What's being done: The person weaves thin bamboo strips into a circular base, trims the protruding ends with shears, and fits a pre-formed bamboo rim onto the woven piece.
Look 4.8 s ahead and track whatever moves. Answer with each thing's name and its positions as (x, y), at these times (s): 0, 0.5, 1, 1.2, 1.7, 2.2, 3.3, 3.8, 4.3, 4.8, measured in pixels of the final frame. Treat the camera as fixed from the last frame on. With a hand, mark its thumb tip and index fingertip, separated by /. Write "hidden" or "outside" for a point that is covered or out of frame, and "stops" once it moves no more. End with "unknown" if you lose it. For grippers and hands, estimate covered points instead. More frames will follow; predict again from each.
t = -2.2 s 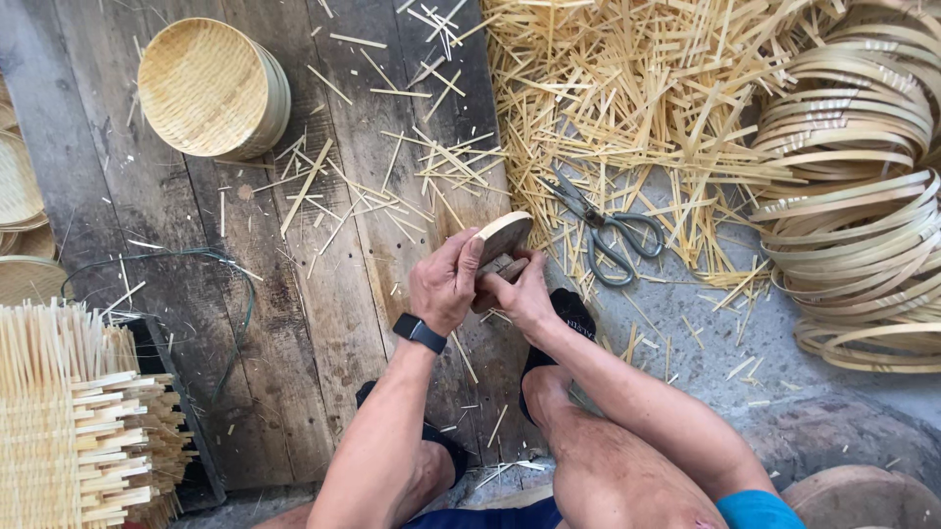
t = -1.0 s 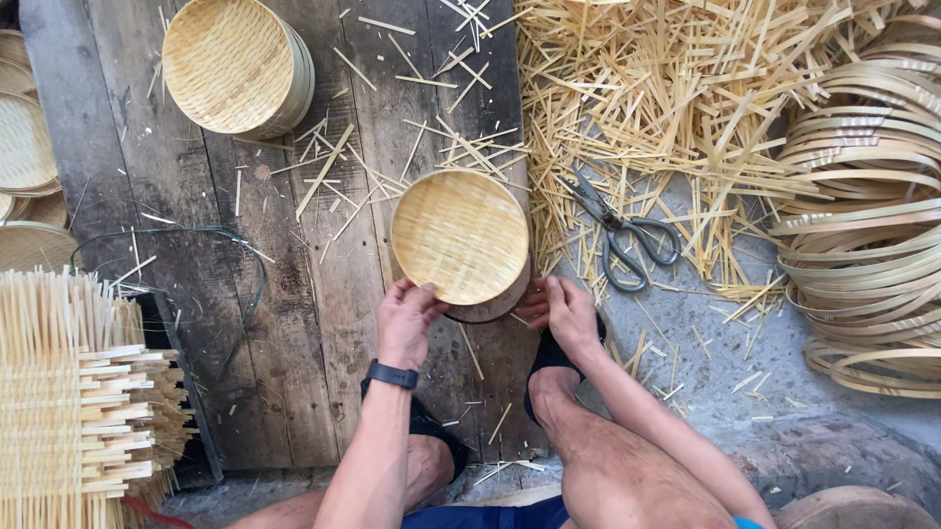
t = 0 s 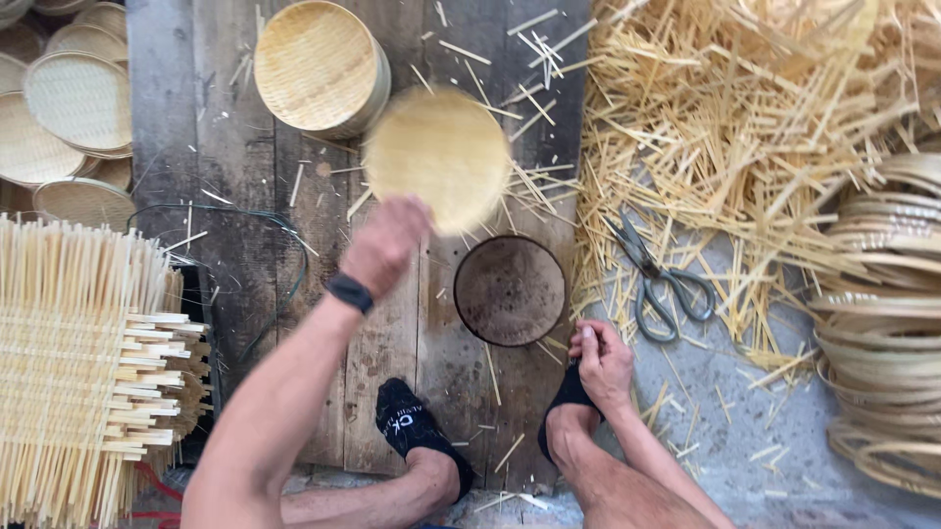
round woven bamboo tray: (437, 160) (306, 58) (309, 68) stops
woven bamboo mat with loose ends: (51, 370) (51, 370) (51, 370) (51, 370) (59, 392) (51, 408) (502, 281) (495, 277) (495, 259) (501, 245)
left hand: (402, 217)/(417, 202) (331, 117)/(340, 106) (338, 131)/(339, 112) (305, 170)/(290, 132) (189, 422)/(175, 390) (152, 398)/(151, 391) (475, 316)/(455, 284) (474, 311)/(446, 280) (487, 326)/(504, 284) (495, 326)/(503, 272)
right hand: (586, 331)/(579, 326) (587, 331)/(581, 324) (590, 330)/(584, 324) (592, 332)/(588, 325) (581, 306)/(577, 318) (580, 318)/(571, 315) (602, 317)/(602, 307) (527, 326)/(555, 282) (526, 319)/(554, 275) (835, 377)/(873, 378)

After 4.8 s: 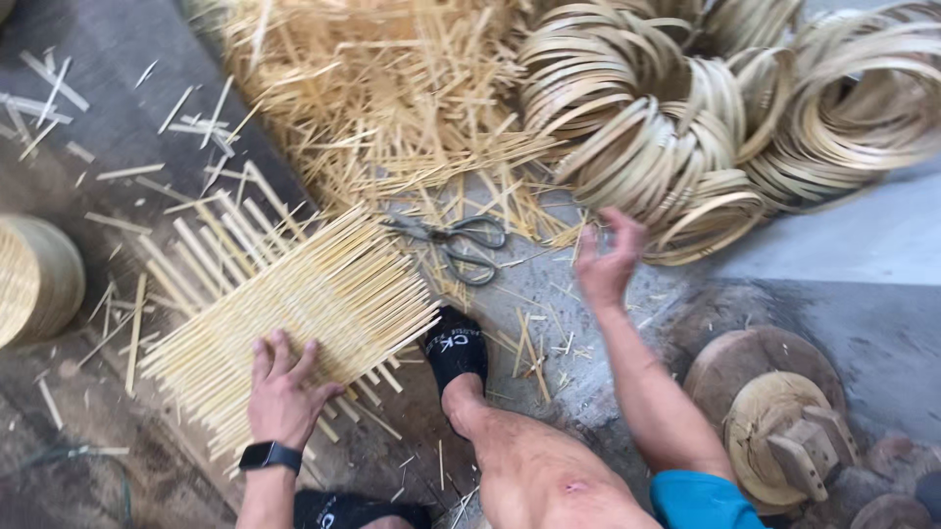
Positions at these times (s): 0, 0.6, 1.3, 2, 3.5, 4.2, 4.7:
woven bamboo mat with loose ends: (287, 323) (280, 306) (266, 370) stops
bamboo rim hoop: hidden (754, 216) (400, 343) (422, 452) (315, 406) (314, 404) (291, 377)
left hand: (343, 389)/(315, 340) (332, 378)/(305, 331) (322, 341)/(341, 327) (210, 386)/(290, 444) (214, 376)/(218, 411) (191, 378)/(220, 390) (159, 401)/(191, 425)
right hand: (588, 233)/(606, 217) (684, 229)/(691, 240) (435, 345)/(453, 283) (314, 447)/(307, 441) (311, 312)/(363, 324) (323, 297)/(358, 325) (345, 290)/(363, 331)

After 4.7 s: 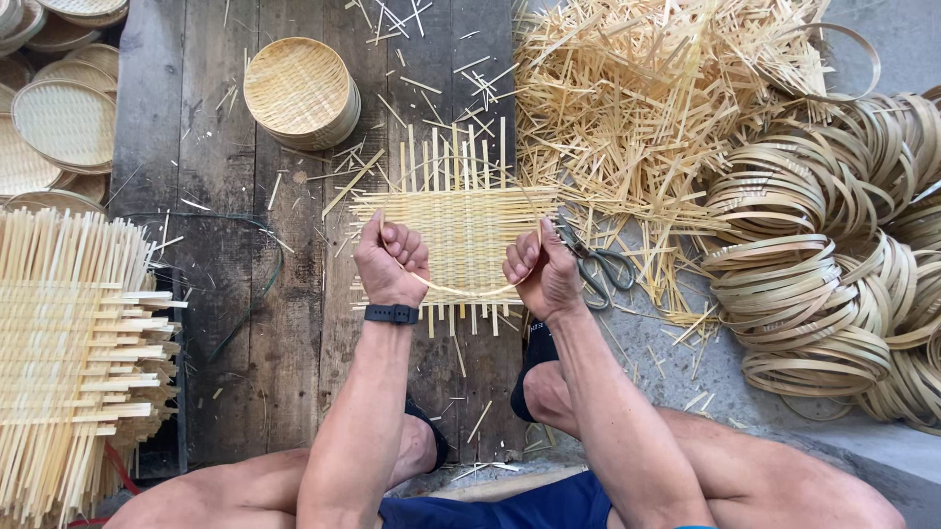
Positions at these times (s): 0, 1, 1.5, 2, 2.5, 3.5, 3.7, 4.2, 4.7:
woven bamboo mat with loose ends: (459, 242) (459, 242) (459, 242) (459, 242) (459, 242) (459, 203) (460, 194) (456, 212) (460, 206)
bamboo rim hoop: (468, 253) (457, 252) (457, 251) (459, 252) (454, 252) (461, 236) (460, 230) (456, 245) (458, 240)
left hand: (376, 212)/(384, 240) (408, 258)/(400, 250) (406, 257)/(399, 253) (410, 254)/(403, 255) (405, 243)/(400, 243) (453, 185)/(451, 188) (453, 184)/(455, 183) (453, 188)/(447, 202) (416, 183)/(410, 183)
right hand: (550, 216)/(539, 254) (507, 243)/(513, 237) (505, 240)/(512, 237) (507, 240)/(514, 236) (504, 239)/(512, 236) (429, 272)/(422, 238) (437, 269)/(427, 238) (466, 192)/(469, 205) (440, 178)/(458, 195)

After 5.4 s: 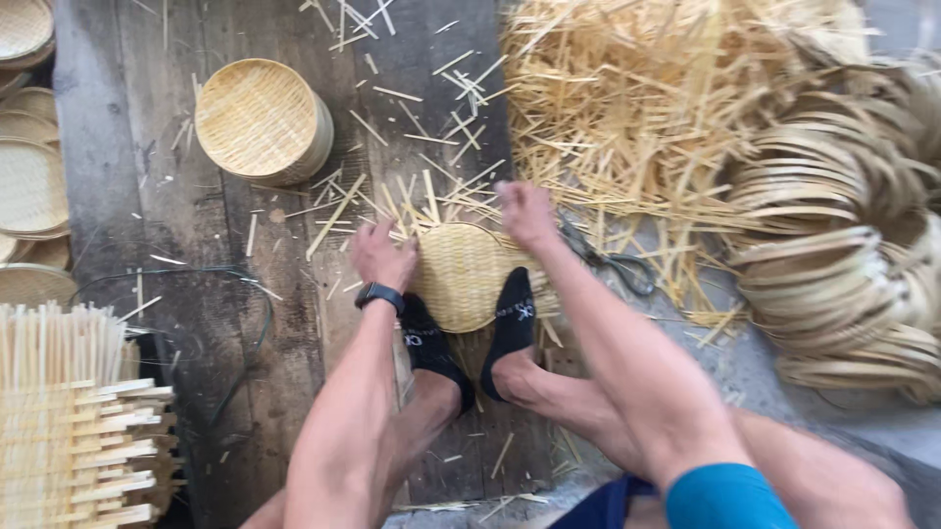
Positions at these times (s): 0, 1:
woven bamboo mat with loose ends: (462, 276) (440, 309)
left hand: (422, 238)/(403, 219) (455, 300)/(413, 262)
right hand: (491, 189)/(499, 191) (594, 310)/(606, 281)

